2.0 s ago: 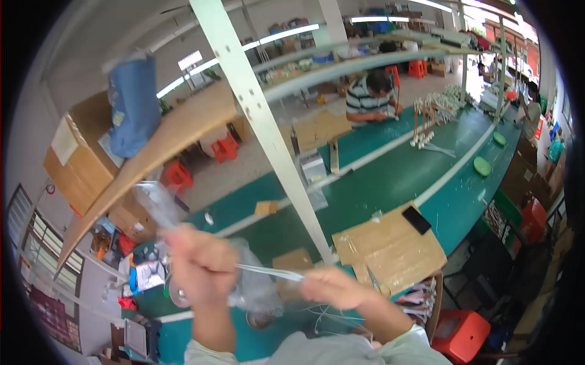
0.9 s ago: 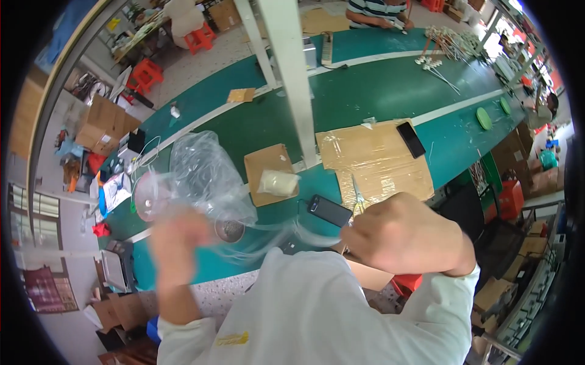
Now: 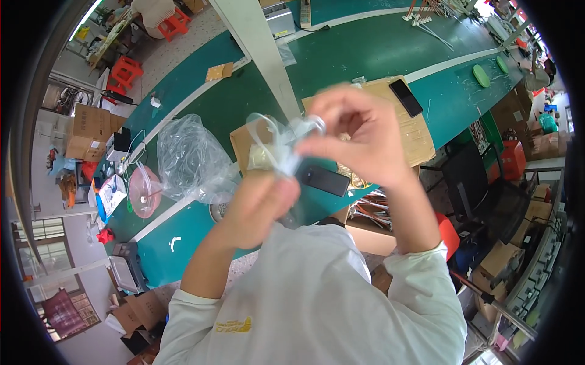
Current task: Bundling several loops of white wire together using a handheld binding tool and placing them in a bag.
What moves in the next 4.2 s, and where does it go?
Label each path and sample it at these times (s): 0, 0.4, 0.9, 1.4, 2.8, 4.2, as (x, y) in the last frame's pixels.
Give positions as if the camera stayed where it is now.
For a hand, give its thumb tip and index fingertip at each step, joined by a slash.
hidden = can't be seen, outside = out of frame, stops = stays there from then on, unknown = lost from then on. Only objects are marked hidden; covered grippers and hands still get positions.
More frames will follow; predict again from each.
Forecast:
bundle of white wire: (286, 151) (192, 163) (246, 204) (288, 197) (342, 185) (335, 187)
left hand: (293, 187)/(290, 211) (166, 139)/(189, 161) (200, 167)/(213, 194) (251, 171)/(253, 196) (303, 186)/(317, 205) (304, 194)/(310, 211)
right hand: (307, 150)/(308, 116) (261, 206)/(269, 210) (333, 208)/(345, 205) (355, 177)/(370, 173) (352, 156)/(337, 182) (330, 174)/(320, 189)

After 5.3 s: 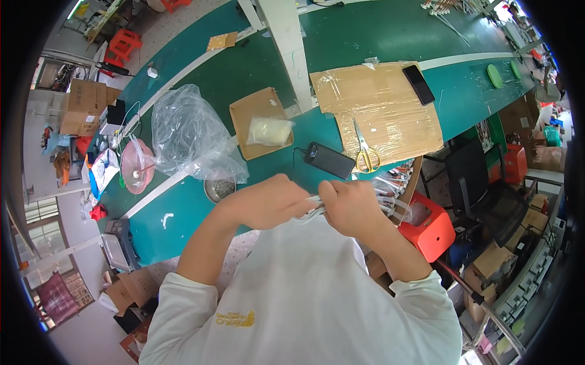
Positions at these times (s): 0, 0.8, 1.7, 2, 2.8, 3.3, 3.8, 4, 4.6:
bundle of white wire: (318, 204) (300, 177) (287, 187) (286, 172) (277, 167) (295, 171) (306, 175) (306, 177) (314, 183)
left hand: (310, 207)/(294, 215) (299, 168)/(310, 159) (244, 136)/(244, 170) (263, 139)/(278, 149) (275, 143)/(289, 144) (298, 167)/(304, 180) (304, 182)/(302, 197) (300, 180)/(300, 198) (321, 205)/(309, 205)
right hand: (330, 202)/(333, 197) (297, 195)/(305, 194) (294, 196)/(308, 178) (287, 197)/(302, 192) (311, 193)/(318, 190) (318, 189)/(319, 185) (319, 192)/(329, 182) (325, 186)/(328, 176) (328, 184)/(337, 179)

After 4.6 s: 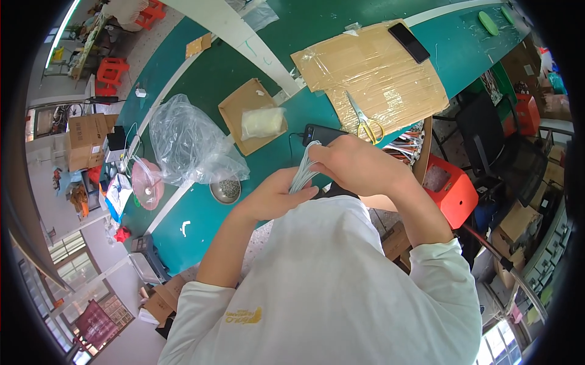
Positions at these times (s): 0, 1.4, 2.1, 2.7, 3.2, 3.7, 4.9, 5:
bundle of white wire: (304, 171) (309, 208) (309, 181) (303, 186) (312, 191) (316, 193) (315, 182) (315, 182)
left hand: (316, 192)/(304, 194) (310, 223)/(305, 235) (313, 184)/(324, 192) (300, 176)/(316, 189) (305, 177)/(318, 187) (311, 186)/(326, 196) (324, 190)/(327, 196) (324, 191)/(327, 197)
right hand: (319, 169)/(327, 162) (290, 191)/(304, 189) (327, 168)/(317, 153) (324, 181)/(318, 175) (330, 181)/(331, 178) (325, 174)/(326, 174) (325, 171)/(328, 167) (326, 172)/(326, 166)

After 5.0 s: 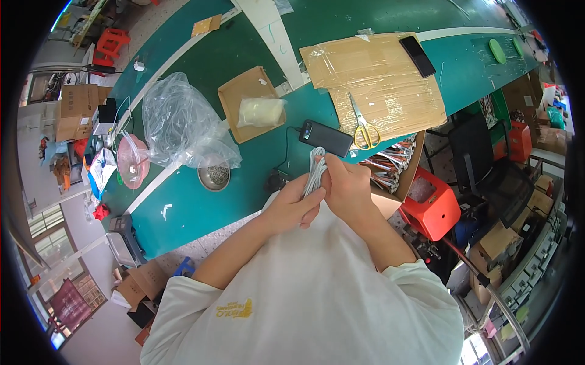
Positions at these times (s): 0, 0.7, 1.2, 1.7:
bundle of white wire: (314, 178) (321, 178) (326, 170) (316, 177)
left hand: (323, 188)/(324, 194) (328, 190)/(321, 204) (309, 164)/(317, 197) (302, 160)/(325, 176)
right hand: (327, 169)/(328, 163) (340, 169)/(333, 158) (317, 168)/(323, 126) (328, 165)/(328, 173)

